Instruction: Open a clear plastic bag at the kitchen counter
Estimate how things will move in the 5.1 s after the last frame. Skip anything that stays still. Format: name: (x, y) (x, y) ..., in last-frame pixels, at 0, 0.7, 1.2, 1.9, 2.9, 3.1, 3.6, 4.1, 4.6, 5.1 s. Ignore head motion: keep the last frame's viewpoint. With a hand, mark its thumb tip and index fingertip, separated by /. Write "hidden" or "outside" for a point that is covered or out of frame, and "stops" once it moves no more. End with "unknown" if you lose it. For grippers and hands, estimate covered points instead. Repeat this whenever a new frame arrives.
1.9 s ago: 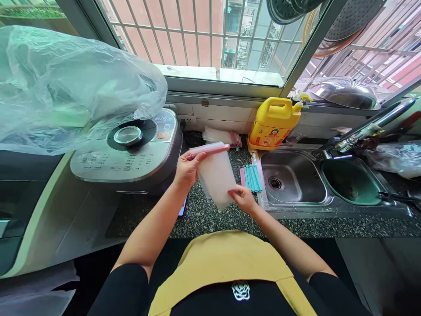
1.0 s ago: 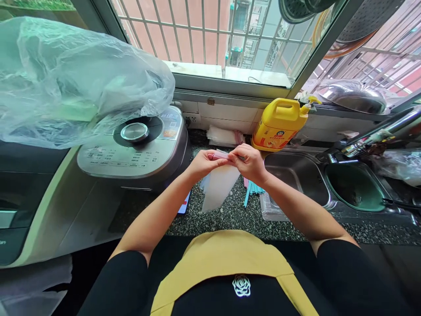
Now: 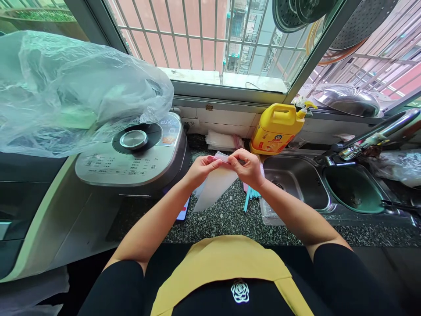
folded plastic bag with pink sealing clip: (216, 183) (218, 171) (227, 158) (226, 145) hidden hidden hidden hidden hidden (224, 140)
clear plastic bag: hidden hidden hidden hidden hidden hidden hidden (133, 104) (201, 122) (254, 185)
left hand: (223, 162)/(225, 164) (222, 168)/(220, 170) (210, 154)/(210, 157) (224, 146)/(224, 141) (157, 118)/(160, 121) (129, 120)/(132, 120) (106, 109)/(110, 104) (124, 109)/(131, 103) (153, 98)/(152, 128) (255, 183)/(242, 187)
right hand: (230, 157)/(230, 165) (233, 157)/(242, 157) (244, 154)/(246, 154) (236, 142)/(239, 139) (193, 132)/(190, 129) (163, 126)/(159, 123) (117, 99)/(119, 101) (137, 98)/(139, 106) (232, 82)/(241, 107) (266, 153)/(269, 170)

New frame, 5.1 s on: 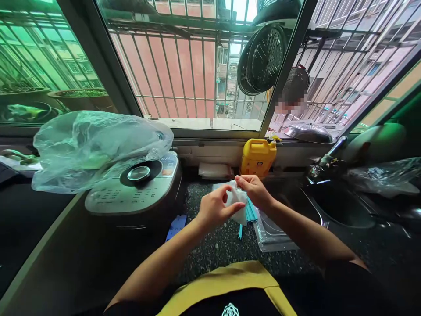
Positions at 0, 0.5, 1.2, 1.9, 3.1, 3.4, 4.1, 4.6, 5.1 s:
clear plastic bag: (234, 201) (239, 202) (302, 280) (256, 277) (232, 213) (236, 213) (229, 221) (226, 216) (226, 218)
left hand: (234, 200)/(226, 205) (210, 203)/(210, 206) (276, 262)/(271, 268) unknown
right hand: (237, 175)/(244, 188) (282, 179)/(287, 198) (342, 249)/(337, 263) (277, 257)/(283, 270) (235, 225)/(242, 210) (246, 203)/(243, 206) (256, 194)/(255, 198) (254, 194)/(252, 195) (248, 182)/(248, 186)

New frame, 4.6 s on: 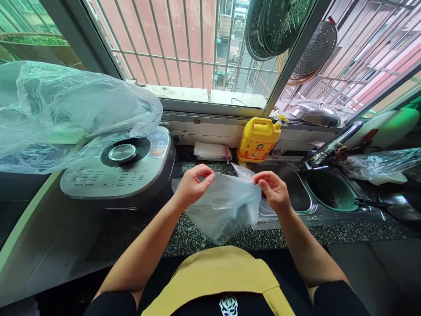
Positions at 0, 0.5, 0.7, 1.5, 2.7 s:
clear plastic bag: (222, 204) (223, 206) (229, 185) (215, 189) (205, 199)
left hand: (216, 177)/(215, 179) (212, 180)/(212, 184) (203, 179)/(203, 181) (194, 170)/(198, 173) (188, 189)/(190, 195)
right hand: (255, 182)/(252, 181) (249, 168)/(248, 172) (271, 159)/(269, 162) (276, 189)/(260, 189) (257, 176)/(257, 174)

